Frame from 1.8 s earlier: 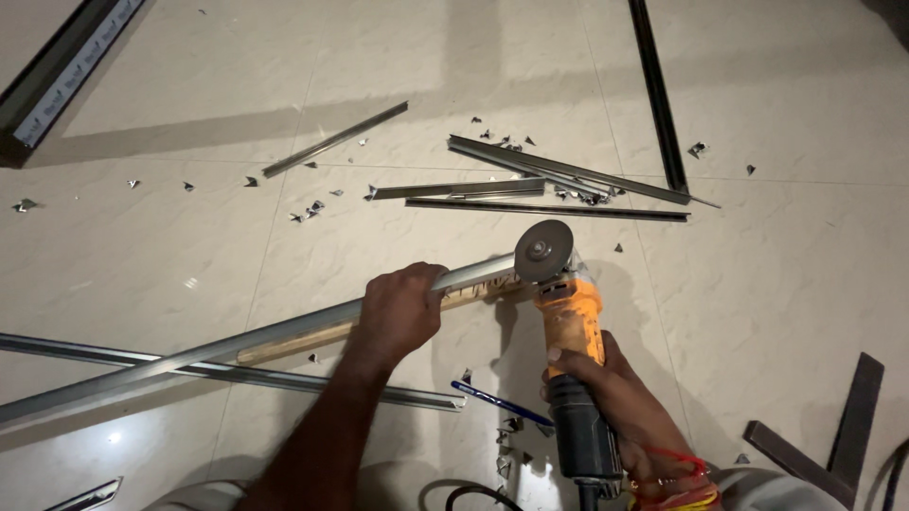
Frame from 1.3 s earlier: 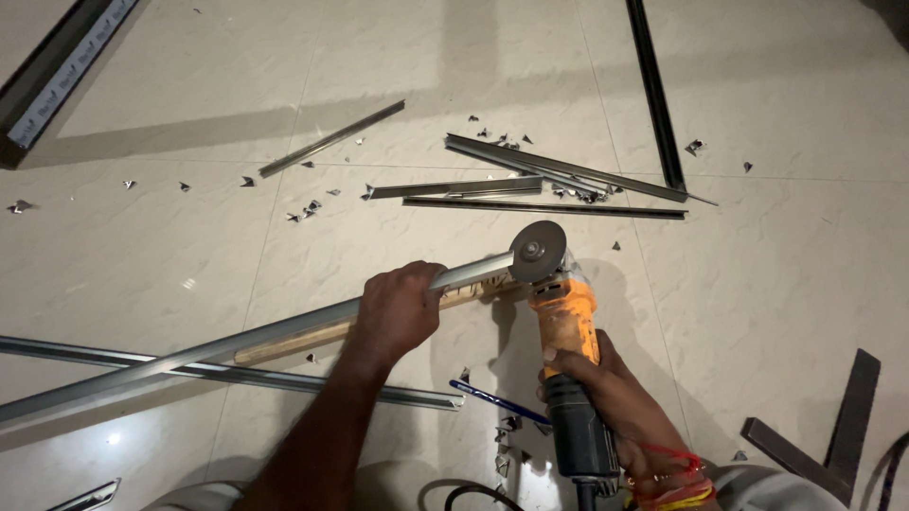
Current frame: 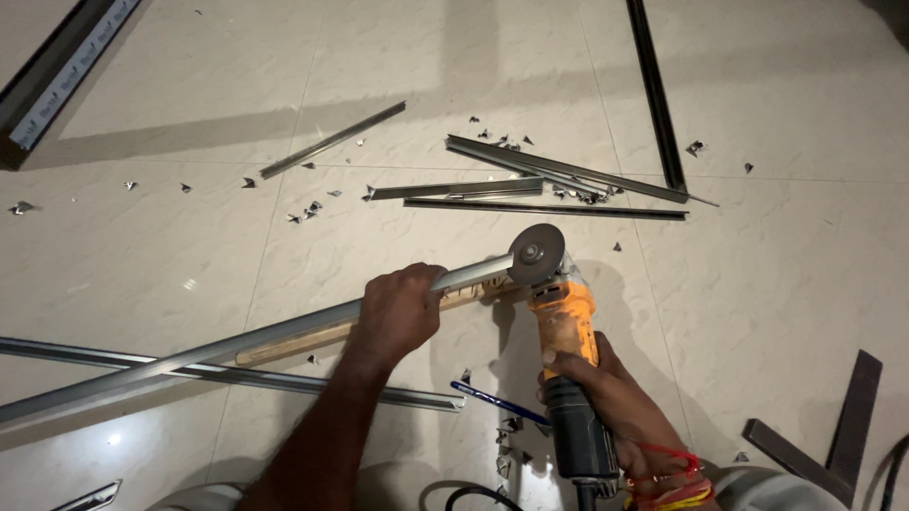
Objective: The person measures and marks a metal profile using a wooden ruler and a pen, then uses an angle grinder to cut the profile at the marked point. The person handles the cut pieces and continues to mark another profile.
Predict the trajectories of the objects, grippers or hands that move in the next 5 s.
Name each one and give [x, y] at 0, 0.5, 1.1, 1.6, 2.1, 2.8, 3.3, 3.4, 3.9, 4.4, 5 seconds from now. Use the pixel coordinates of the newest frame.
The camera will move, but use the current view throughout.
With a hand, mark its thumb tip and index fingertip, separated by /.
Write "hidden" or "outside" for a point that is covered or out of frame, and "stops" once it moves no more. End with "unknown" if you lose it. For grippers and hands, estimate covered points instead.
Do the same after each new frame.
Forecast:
orange and black angle grinder: [570, 355] [571, 356] [567, 358] [584, 347] [646, 336] [642, 327] [670, 328] [670, 329] [670, 328] [674, 343] [670, 348]
long metal profile: [264, 336] [265, 336] [263, 339] [257, 341] [243, 337] [243, 337] [240, 336] [240, 336] [227, 314] [157, 362] [84, 367]
left hand: [434, 290]/[443, 277] [437, 288]/[443, 277] [434, 289]/[440, 276] [432, 295]/[430, 276] [601, 466]/[653, 391] [594, 433]/[641, 367] [392, 291]/[374, 280] [392, 294]/[383, 284] [384, 273]/[377, 259] [385, 281]/[377, 265] [371, 279]/[368, 265]
right hand: [546, 350]/[558, 342] [548, 353]/[559, 343] [543, 355]/[559, 345] [568, 344]/[571, 336] [638, 326]/[615, 342] [647, 317]/[618, 327] [677, 317]/[645, 321] [677, 318]/[644, 322] [676, 317]/[642, 318] [645, 342]/[655, 366] [564, 334]/[567, 327]

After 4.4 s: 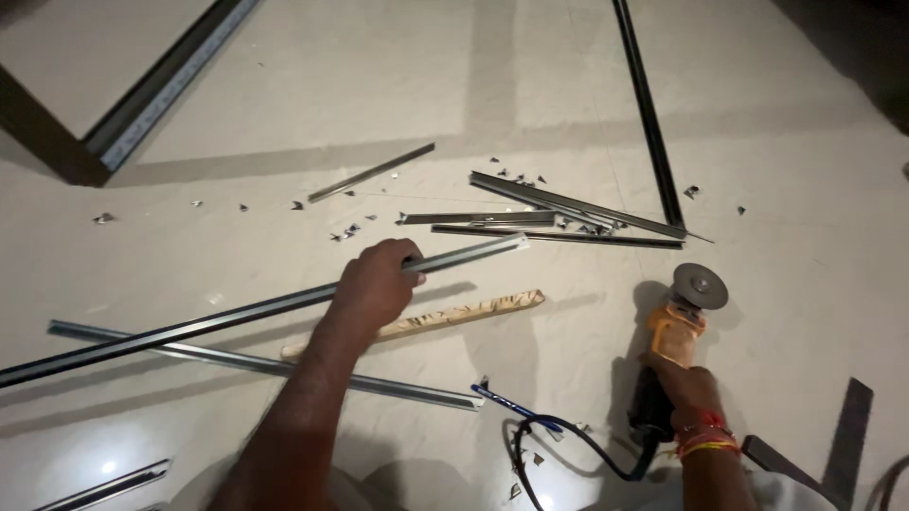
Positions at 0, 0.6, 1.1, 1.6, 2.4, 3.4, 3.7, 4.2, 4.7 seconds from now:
long metal profile: [267, 307] [216, 307] [216, 298] [236, 282] [273, 279] [286, 304] [276, 305] [279, 324] [290, 330]
shorter metal profile: [259, 365] [259, 365] [259, 355] [401, 250] [536, 176] [393, 273] [381, 309] [382, 330] [331, 331]
left hand: [422, 279]/[415, 266] [410, 276]/[407, 266] [408, 276]/[405, 262] [402, 262]/[400, 243] [416, 286]/[425, 273] [458, 325]/[478, 317] [453, 333]/[457, 303] [294, 306]/[299, 347] [249, 331]/[296, 317]
right hand: [646, 355]/[656, 380] [572, 336]/[575, 330] [409, 385]/[402, 369] [486, 367]/[470, 356] [585, 274]/[563, 266] [497, 296]/[487, 300] [498, 328]/[491, 317] [501, 347]/[491, 337] [507, 343]/[486, 325]

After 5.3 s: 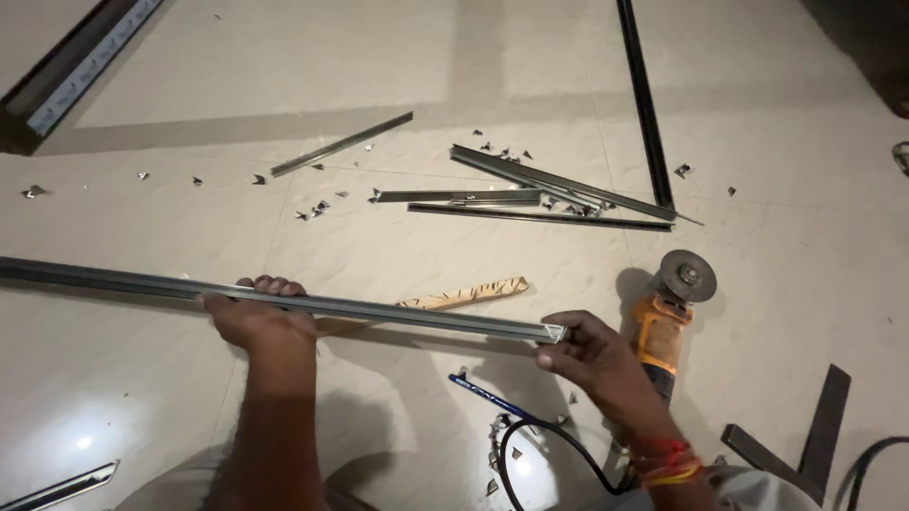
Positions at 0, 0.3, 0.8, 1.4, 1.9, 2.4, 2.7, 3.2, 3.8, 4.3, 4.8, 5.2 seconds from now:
right hand: [543, 357]/[543, 325] [544, 343]/[544, 327] [547, 339]/[547, 315] [542, 335]/[543, 318] [543, 335]/[543, 316] [551, 330]/[548, 313] [548, 333]/[544, 318] [569, 344]/[571, 315] [562, 346]/[563, 321] [578, 327]/[559, 314] [577, 328]/[558, 322] [579, 327]/[561, 324]

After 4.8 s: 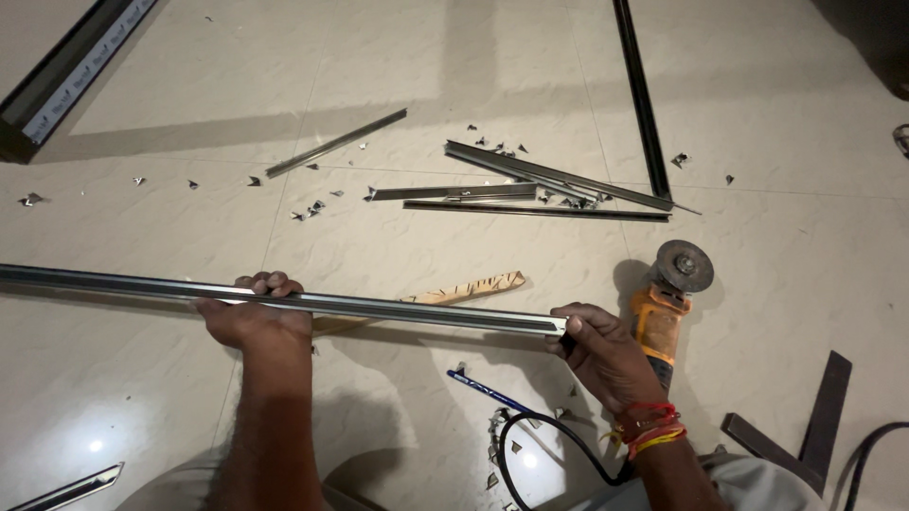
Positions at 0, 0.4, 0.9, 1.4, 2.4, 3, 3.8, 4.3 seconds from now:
long metal profile: [284, 302] [283, 301] [233, 291] [199, 280] [255, 293] [242, 316] [211, 280] [210, 278]
shorter metal profile: [291, 301] [292, 300] [304, 292] [341, 290] [525, 374] [491, 389] [454, 358] [453, 360]
blue pen: [493, 395] [493, 395] [493, 395] [493, 395] [493, 395] [435, 339] [319, 229] [288, 252]
left hand: [187, 307]/[244, 292] [190, 309]/[246, 290] [223, 305]/[275, 285] [236, 300]/[282, 278] [322, 273]/[342, 288] [337, 299]/[348, 322] [343, 276]/[359, 294] [345, 290]/[360, 285]
right hand: [574, 321]/[555, 316] [576, 320]/[558, 317] [529, 278]/[516, 264] [387, 300]/[382, 286] [671, 371]/[677, 369] [505, 377]/[513, 376] [311, 240]/[320, 237] [278, 272]/[308, 260]

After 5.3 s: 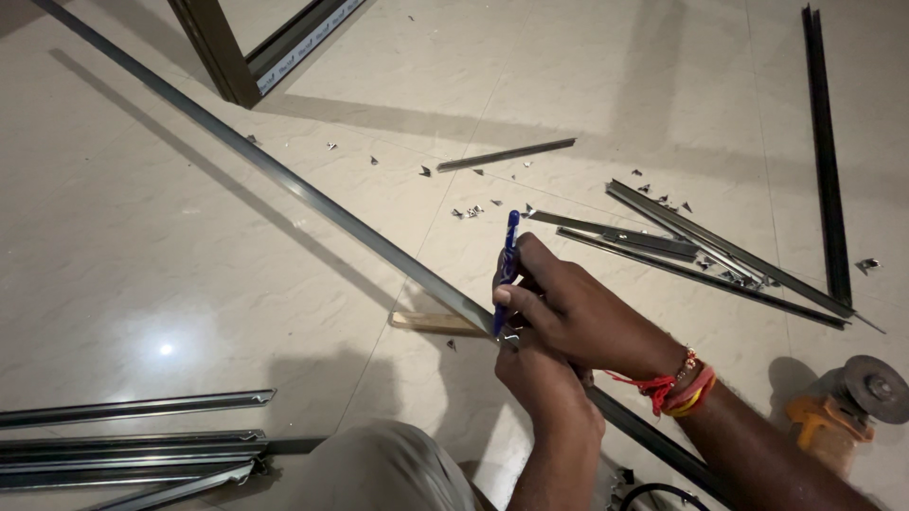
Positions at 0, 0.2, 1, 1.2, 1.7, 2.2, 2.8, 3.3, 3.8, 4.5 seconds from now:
blue pen: [506, 274] [506, 274] [505, 273] [508, 265] [514, 265] [514, 263] [524, 259] [515, 267] stops
right hand: [496, 292]/[520, 285] [495, 292]/[520, 285] [496, 289]/[520, 280] [498, 286]/[519, 275] [503, 283]/[523, 279] [502, 285]/[526, 278] [512, 275]/[522, 269] [505, 286]/[524, 278] stops

